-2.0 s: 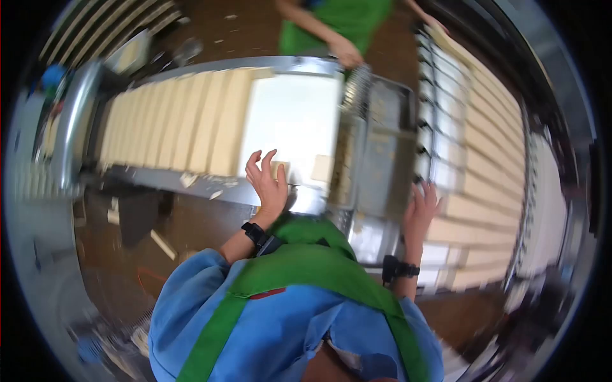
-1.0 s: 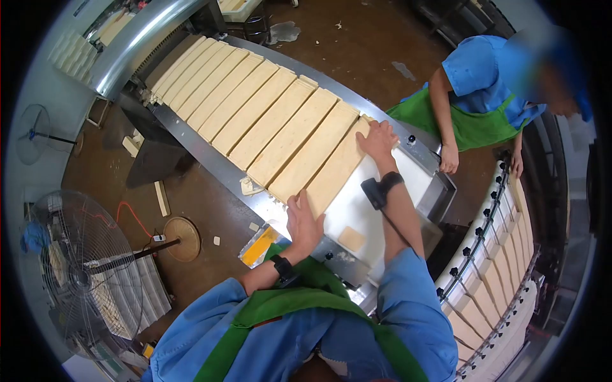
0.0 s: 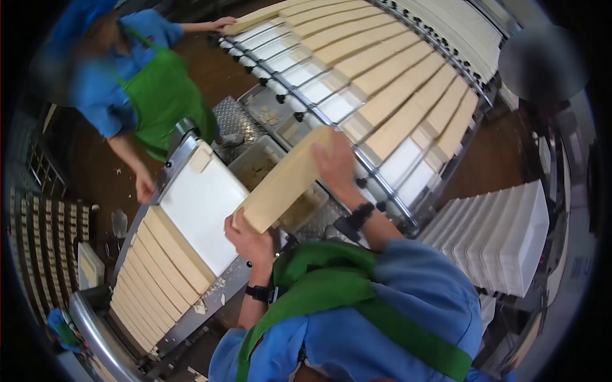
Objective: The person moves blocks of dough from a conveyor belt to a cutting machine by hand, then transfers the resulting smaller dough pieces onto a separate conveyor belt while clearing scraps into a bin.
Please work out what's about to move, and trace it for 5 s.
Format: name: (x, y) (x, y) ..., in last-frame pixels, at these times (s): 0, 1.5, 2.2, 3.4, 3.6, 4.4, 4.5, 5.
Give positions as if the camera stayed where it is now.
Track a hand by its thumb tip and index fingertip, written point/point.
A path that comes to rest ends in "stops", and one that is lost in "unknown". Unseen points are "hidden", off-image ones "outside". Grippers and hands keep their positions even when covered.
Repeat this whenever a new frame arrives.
long pale dough slab: (288, 179) (418, 168) (418, 163) (418, 157) (429, 147) (428, 143) (426, 142) (385, 142)
small dough offcut: hidden hidden hidden hidden hidden (375, 175) (345, 173) hidden
left hand: (261, 226)/(240, 208) (393, 205)/(381, 175) (393, 202)/(381, 173) (398, 196)/(389, 167) (403, 184)/(395, 159) (368, 181)/(371, 156) (341, 180)/(337, 157) (228, 270)/(209, 278)
right hand: (315, 145)/(329, 129) (406, 138)/(418, 135) (419, 131)/(423, 129) (428, 131)/(430, 130) (434, 131)/(442, 128) (395, 185)/(389, 162) (392, 185)/(387, 162) (256, 210)/(238, 194)

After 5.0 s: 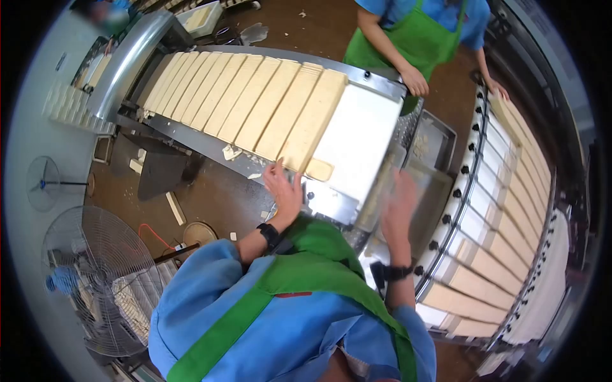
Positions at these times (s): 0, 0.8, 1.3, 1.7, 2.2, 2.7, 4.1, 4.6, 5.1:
long pale dough slab: (314, 120) (312, 119) (348, 132) (425, 190) (433, 329) (429, 326) (464, 335) (467, 325) hidden
long pale dough slab: (267, 106) (267, 106) (267, 106) (267, 106) (267, 106) (267, 106) (267, 106) (267, 106) (315, 120)
left hand: (299, 176)/(282, 160) (308, 168)/(286, 147) (328, 168)/(309, 142) (361, 190)/(366, 161) (392, 326)/(420, 309) (401, 323)/(412, 307) (406, 236)/(418, 211) (302, 169)/(278, 151) (305, 164)/(284, 142)
right hand: (384, 193)/(396, 171) (332, 83)/(343, 77) (377, 104)/(393, 104) (450, 188)/(467, 194) (457, 335)/(458, 333) (449, 323)/(452, 323) (419, 309)/(442, 303) (346, 111)/(349, 96) (328, 81)/(336, 72)

